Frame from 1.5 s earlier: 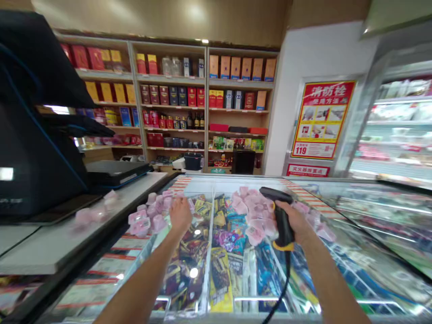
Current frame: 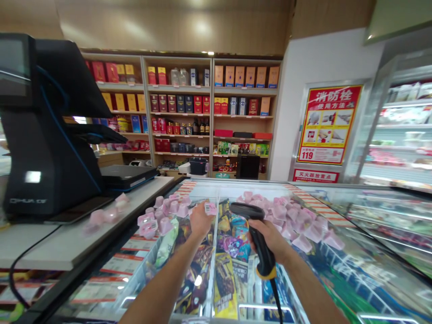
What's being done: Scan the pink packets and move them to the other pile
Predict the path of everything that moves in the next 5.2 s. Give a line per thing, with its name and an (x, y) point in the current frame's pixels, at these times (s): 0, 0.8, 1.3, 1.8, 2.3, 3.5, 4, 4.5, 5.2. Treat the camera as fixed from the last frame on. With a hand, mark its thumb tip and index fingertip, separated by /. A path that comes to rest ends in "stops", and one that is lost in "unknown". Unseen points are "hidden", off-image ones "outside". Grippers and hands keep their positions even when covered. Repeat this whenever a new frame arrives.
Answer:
black and yellow barcode scanner: (257, 234) (251, 226) (208, 223) (159, 225) (162, 245) (129, 239) (139, 237) (153, 239) (168, 250)
pink packet: (210, 208) (186, 215) stops
pink packet: hidden hidden (258, 239) (254, 236) (227, 209) (199, 209) (190, 211) (190, 211) hidden
pink packet: hidden hidden hidden hidden hidden hidden (246, 215) (241, 210) (228, 206)
left hand: (211, 213)/(211, 206) (183, 224)/(187, 209) (209, 212)/(218, 221) (164, 218)/(165, 226) (166, 232)/(170, 246) (136, 225)/(145, 230) (145, 225)/(151, 230) (160, 227)/(163, 239) (173, 235)/(181, 249)
right hand: (250, 221)/(248, 230) (247, 213)/(245, 219) (212, 210)/(205, 218) (255, 239)/(259, 234) (234, 214)/(233, 201) (206, 213)/(211, 205) (223, 208)/(226, 198) (248, 216)/(243, 215) (237, 201)/(232, 206)

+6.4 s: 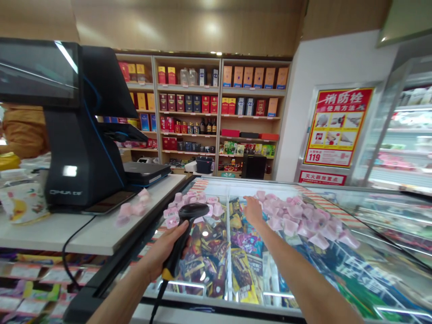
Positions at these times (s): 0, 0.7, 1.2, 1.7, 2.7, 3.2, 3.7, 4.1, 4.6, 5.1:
black and yellow barcode scanner: (182, 233) (223, 234) (222, 232) (173, 233) (219, 238) (221, 241) (209, 230) (187, 221) (195, 221) (203, 228)
pink packet: hidden (257, 202) (254, 208) (229, 212) hidden hidden hidden hidden hidden hidden
pink packet: hidden hidden hidden hidden (276, 228) (274, 208) (262, 208) (236, 210) (224, 214) (224, 214)
left hand: (189, 223)/(192, 234) (229, 222)/(229, 235) (228, 220)/(231, 231) (181, 223)/(181, 233) (223, 225)/(227, 235) (224, 225)/(233, 235) (212, 217)/(221, 224) (192, 209)/(197, 215) (199, 210)/(202, 223) (209, 219)/(211, 229)
right hand: (246, 207)/(243, 198) (263, 199)/(258, 201) (258, 204)/(254, 206) (228, 215)/(229, 209) (272, 221)/(273, 216) (273, 203)/(273, 203) (262, 203)/(263, 202) (238, 206)/(238, 203) (233, 204)/(230, 199) (265, 214)/(263, 204)

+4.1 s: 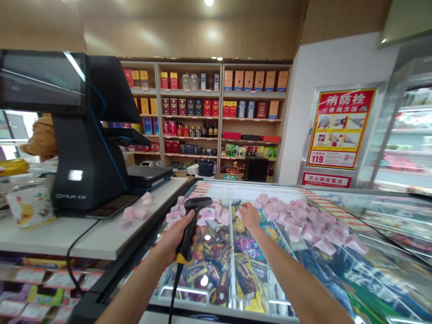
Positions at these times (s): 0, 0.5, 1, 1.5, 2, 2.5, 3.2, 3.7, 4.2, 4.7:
black and yellow barcode scanner: (190, 225) (198, 225) (206, 233) (220, 239) (217, 239) (181, 236) (177, 241) (206, 239) (214, 238) (213, 242)
pink packet: (239, 213) (227, 218) (227, 218) hidden hidden hidden hidden hidden hidden hidden
pink packet: hidden hidden hidden (269, 212) (268, 213) (231, 224) (214, 227) stops
pink packet: hidden hidden hidden hidden hidden hidden hidden hidden (284, 226) (265, 211)
left hand: (195, 212)/(200, 219) (202, 214)/(205, 227) (212, 223)/(214, 233) (223, 227)/(225, 242) (221, 225)/(224, 238) (188, 224)/(190, 234) (183, 227)/(184, 240) (212, 225)/(214, 240) (220, 225)/(220, 238) (219, 226)/(220, 241)
right hand: (241, 210)/(241, 207) (236, 208)/(233, 202) (269, 218)/(267, 207) (273, 209)/(274, 209) (272, 209)/(270, 209) (234, 226)/(233, 214) (229, 218)/(228, 211) (283, 220)/(282, 214) (283, 230)/(282, 225) (267, 217)/(266, 204)

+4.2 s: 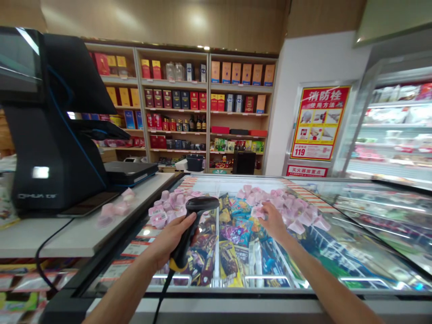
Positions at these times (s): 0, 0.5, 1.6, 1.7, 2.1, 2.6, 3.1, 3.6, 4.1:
black and yellow barcode scanner: (191, 227) (188, 230) (174, 220) (178, 219) (186, 218) (204, 226) (202, 236) (199, 225) (192, 221)
pink packet: (259, 212) (242, 200) (218, 200) (218, 200) (218, 200) hidden hidden hidden hidden
pink packet: hidden hidden hidden hidden hidden (251, 201) (256, 198) (237, 206) (216, 203)
left hand: (197, 214)/(197, 227) (194, 215)/(196, 229) (180, 208)/(181, 220) (183, 208)/(185, 220) (192, 206)/(193, 218) (209, 214)/(211, 227) (209, 223)/(209, 235) (206, 212)/(206, 224) (200, 211)/(199, 220)
right hand: (261, 217)/(260, 212) (247, 206)/(246, 194) (224, 204)/(222, 192) (231, 201)/(228, 189) (239, 200)/(234, 196) (254, 206)/(254, 198) (258, 204)/(258, 194) (240, 211)/(240, 201) (216, 208)/(217, 198)

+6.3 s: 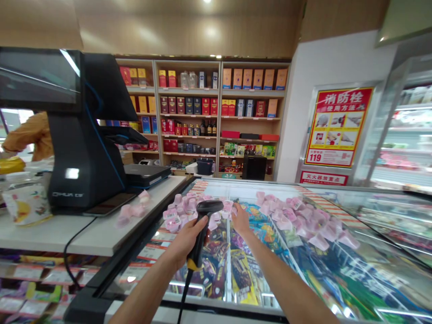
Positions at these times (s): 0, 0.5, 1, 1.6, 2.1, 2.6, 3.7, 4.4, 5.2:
black and yellow barcode scanner: (202, 229) (211, 229) (227, 233) (228, 238) (214, 228) (208, 226) (220, 233) (212, 231) (210, 230)
pink packet: hidden hidden (280, 216) (264, 210) (247, 215) (230, 211) hidden hidden hidden
pink packet: hidden hidden hidden hidden hidden hidden hidden (254, 214) (232, 212)
left hand: (210, 217)/(210, 229) (219, 217)/(219, 227) (235, 221)/(234, 232) (233, 226)/(234, 237) (222, 215)/(221, 225) (214, 216)/(214, 225) (227, 219)/(227, 230) (219, 220)/(219, 229) (218, 219)/(216, 229)
right hand: (235, 214)/(232, 204) (248, 215)/(243, 201) (285, 220)/(277, 220) (270, 206)/(270, 204) (251, 210)/(249, 206) (232, 213)/(229, 203) unknown

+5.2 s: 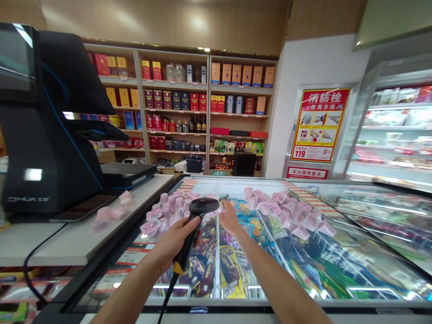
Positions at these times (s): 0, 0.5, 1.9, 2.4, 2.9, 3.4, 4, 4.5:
black and yellow barcode scanner: (194, 229) (207, 232) (192, 228) (196, 228) (208, 235) (204, 230) (196, 222) (200, 212)
pink packet: (264, 208) (264, 209) (220, 204) (224, 205) hidden hidden hidden hidden
pink packet: hidden hidden (252, 203) (254, 203) (256, 202) (248, 202) (221, 201) (225, 196)
left hand: (202, 218)/(201, 227) (214, 220)/(213, 229) (200, 216)/(199, 226) (202, 216)/(203, 226) (216, 223)/(216, 235) (210, 219)/(211, 230) (203, 213)/(204, 222) (205, 206)/(204, 217)
right hand: (225, 211)/(223, 200) (263, 211)/(263, 204) (224, 209)/(223, 201) (248, 206)/(245, 197) (260, 197)/(257, 196) (252, 199)/(250, 196) (220, 200)/(220, 196) (240, 194)/(242, 187)

